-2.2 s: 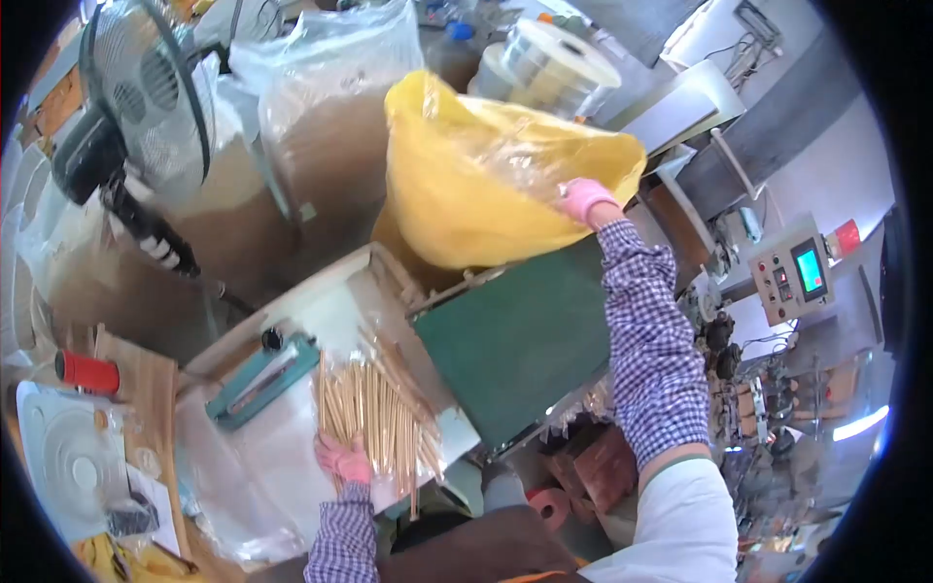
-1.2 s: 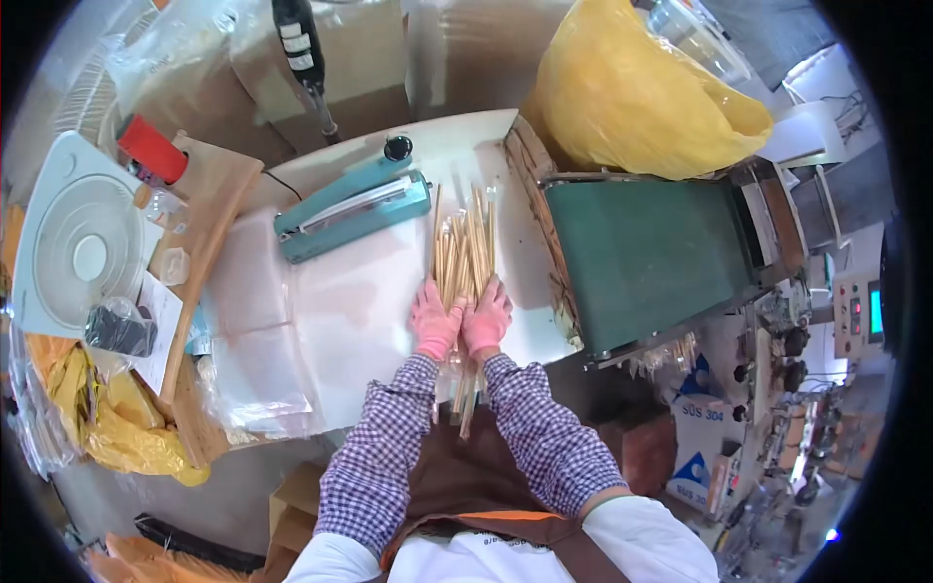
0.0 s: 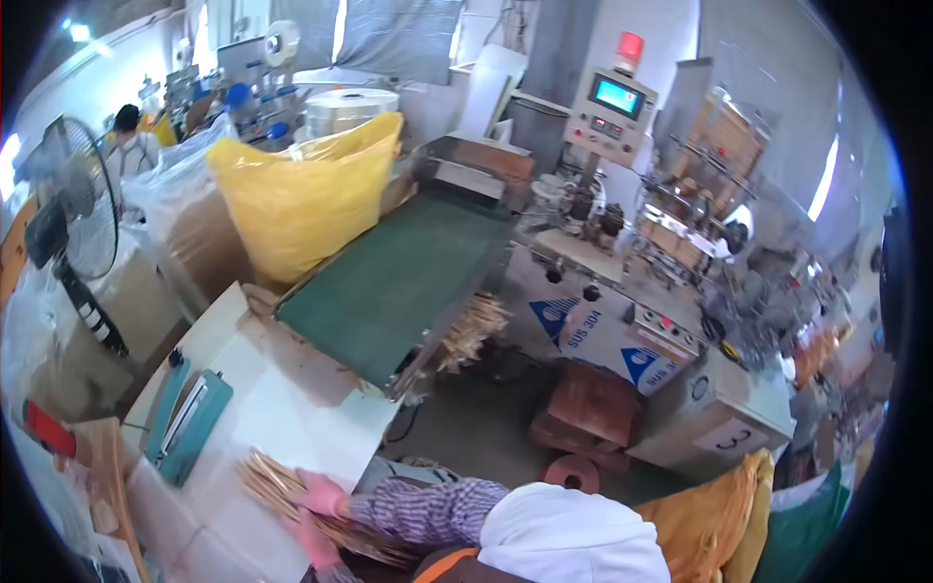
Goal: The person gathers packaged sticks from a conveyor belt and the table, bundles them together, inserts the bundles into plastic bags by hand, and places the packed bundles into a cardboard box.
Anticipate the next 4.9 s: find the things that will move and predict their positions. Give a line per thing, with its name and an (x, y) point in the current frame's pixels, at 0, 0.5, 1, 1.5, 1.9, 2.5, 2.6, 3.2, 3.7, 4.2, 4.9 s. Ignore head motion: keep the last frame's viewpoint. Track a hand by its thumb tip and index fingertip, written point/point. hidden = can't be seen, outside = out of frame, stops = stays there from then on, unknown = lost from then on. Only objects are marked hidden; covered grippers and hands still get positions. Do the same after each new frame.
large bundle of wrapped wooden sticks: (309, 506) (220, 485) (228, 465) (257, 492) (272, 490) (275, 501) (277, 495) (290, 453) (297, 431) (302, 418) (305, 419)
left hand: (303, 504)/(286, 495) (291, 522)/(271, 513) (265, 475)/(241, 458) (265, 483)/(247, 468) (277, 517)/(248, 522) (261, 553)/(249, 547) (261, 543)/(251, 538) (261, 537)/(253, 531) (268, 528)/(243, 530) (276, 518)/(256, 508) (276, 514)/(259, 505)
right hand: (292, 498)/(296, 476) (277, 540)/(250, 484) (235, 500)/(212, 429) (228, 477)/(228, 442) (293, 488)/(298, 437) (282, 531)/(262, 497) (284, 538)/(265, 512) (298, 519)/(282, 504) (308, 483)/(299, 470) (308, 482)/(299, 464) (308, 467)/(300, 455)

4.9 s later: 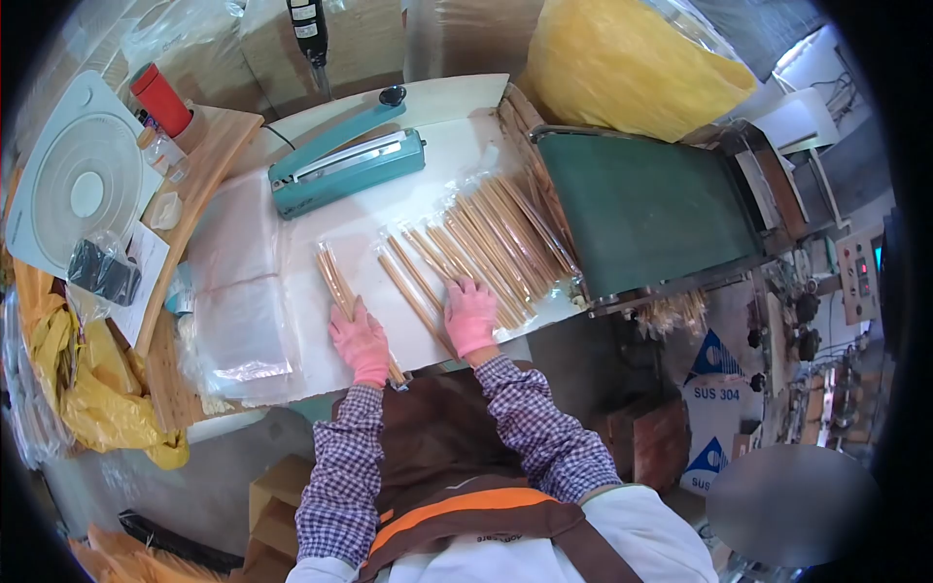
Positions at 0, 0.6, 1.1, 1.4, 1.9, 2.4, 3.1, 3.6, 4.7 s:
large bundle of wrapped wooden sticks: (488, 255) (503, 237) (491, 245) (496, 246) (501, 242) (497, 240) (494, 243) (367, 314) (357, 307)
right hand: (449, 302)/(452, 284) (478, 280)/(492, 259) (449, 312)/(450, 292) (417, 329)/(414, 308) (457, 291)/(466, 268) (473, 279)/(477, 264) (483, 280)/(490, 256) (442, 304)/(445, 284) (455, 289)/(474, 264)

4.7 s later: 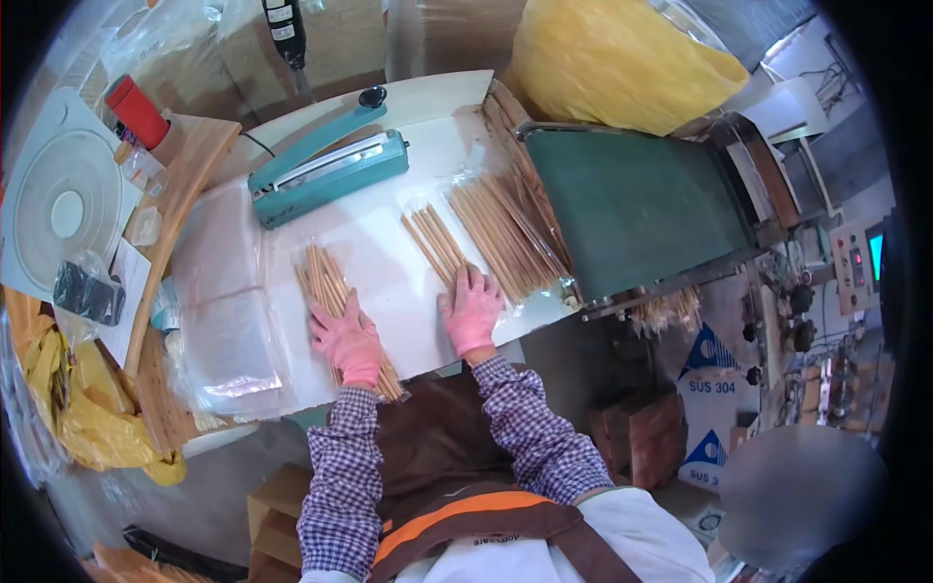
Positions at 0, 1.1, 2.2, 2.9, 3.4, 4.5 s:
left hand: (360, 319)/(351, 293) (371, 311)/(348, 291) (364, 316)/(336, 292) (360, 318)/(327, 288) (369, 307)/(328, 286) (362, 307)/(318, 287)
right hand: (444, 296)/(462, 269) (435, 304)/(431, 291) (430, 304)/(429, 286) (484, 264)/(495, 240) (391, 313)/(393, 300) (453, 292)/(461, 274)

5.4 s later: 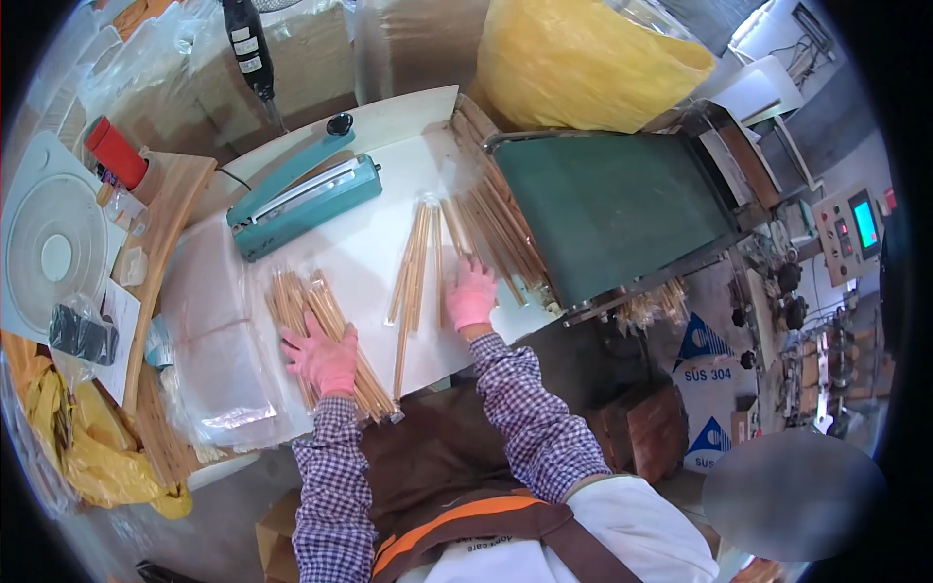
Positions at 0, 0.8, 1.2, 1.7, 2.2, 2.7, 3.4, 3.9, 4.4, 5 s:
large bundle of wrapped wooden sticks: (324, 344) (331, 346) (332, 346) (336, 342) (334, 340) (332, 341) (339, 350) (325, 364) (317, 354) (332, 362)
right hand: (451, 282)/(463, 259) (486, 264)/(495, 247) (476, 264)/(486, 245) (446, 264)/(452, 251) (461, 282)/(475, 254) (461, 287)/(464, 268) (368, 376)/(363, 348) (729, 361)/(726, 355) (673, 280)/(677, 277) (707, 346)/(705, 352)

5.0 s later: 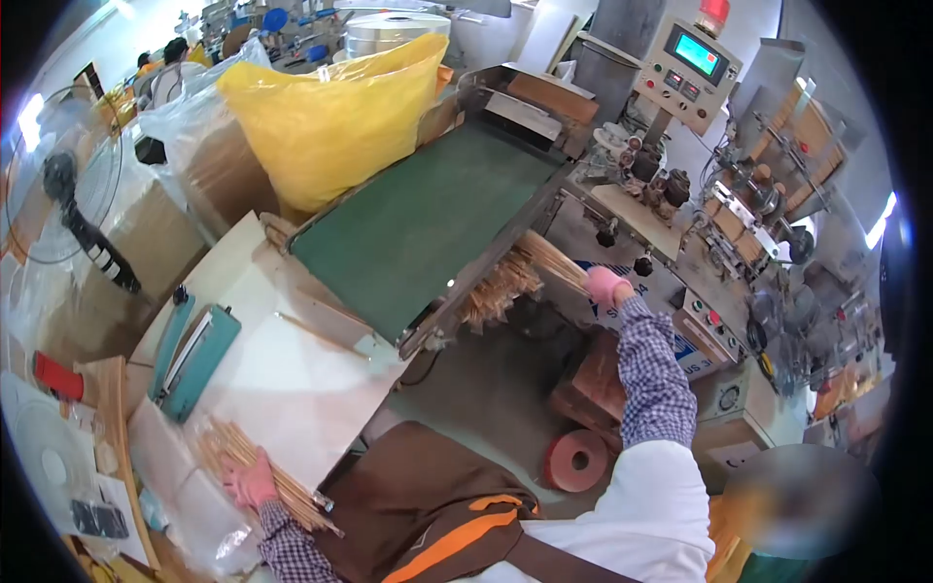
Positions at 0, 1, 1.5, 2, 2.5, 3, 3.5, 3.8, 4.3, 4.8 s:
small handful of wrapped wooden sticks: (554, 262) (275, 376) (274, 373) (276, 365) (277, 368) hidden hidden hidden hidden hidden
small handful of wrapped wooden sticks: hidden hidden hidden hidden hidden hidden hidden (539, 252) (578, 206) (221, 255)
right hand: (583, 286)/(587, 292) (315, 370)/(327, 364) (289, 399)/(285, 386) (268, 393)/(264, 386) (294, 381)/(285, 367) (420, 373)/(418, 373) (520, 256)/(522, 256) (567, 260)/(571, 262) (636, 200)/(642, 208) (307, 279)/(310, 276)

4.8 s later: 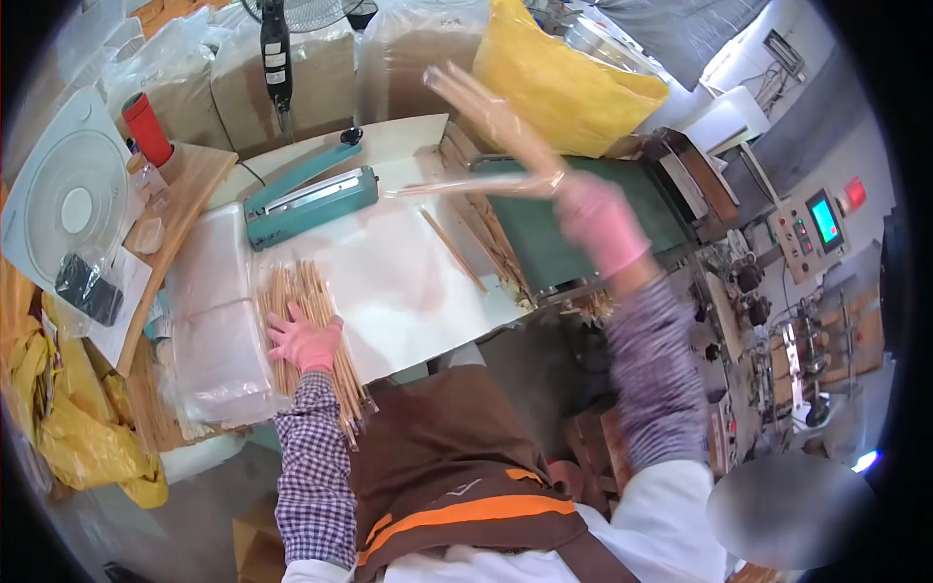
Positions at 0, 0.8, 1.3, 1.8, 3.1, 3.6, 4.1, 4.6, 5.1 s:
large bundle of wrapped wooden sticks: (312, 335) (309, 332) (308, 329) (311, 326) (348, 342) (321, 339) (293, 321) (352, 313) (356, 299)
small handful of wrapped wooden sticks: (499, 128) (420, 269) (413, 270) (430, 267) hidden hidden hidden hidden hidden
right hand: (560, 198)/(564, 198) (459, 294)/(463, 285) (435, 273)/(442, 259) (366, 318)/(358, 312) (562, 457)/(563, 459) (462, 422)/(462, 427) (466, 421)/(466, 427) (449, 390)/(450, 398) (465, 393)/(466, 402)

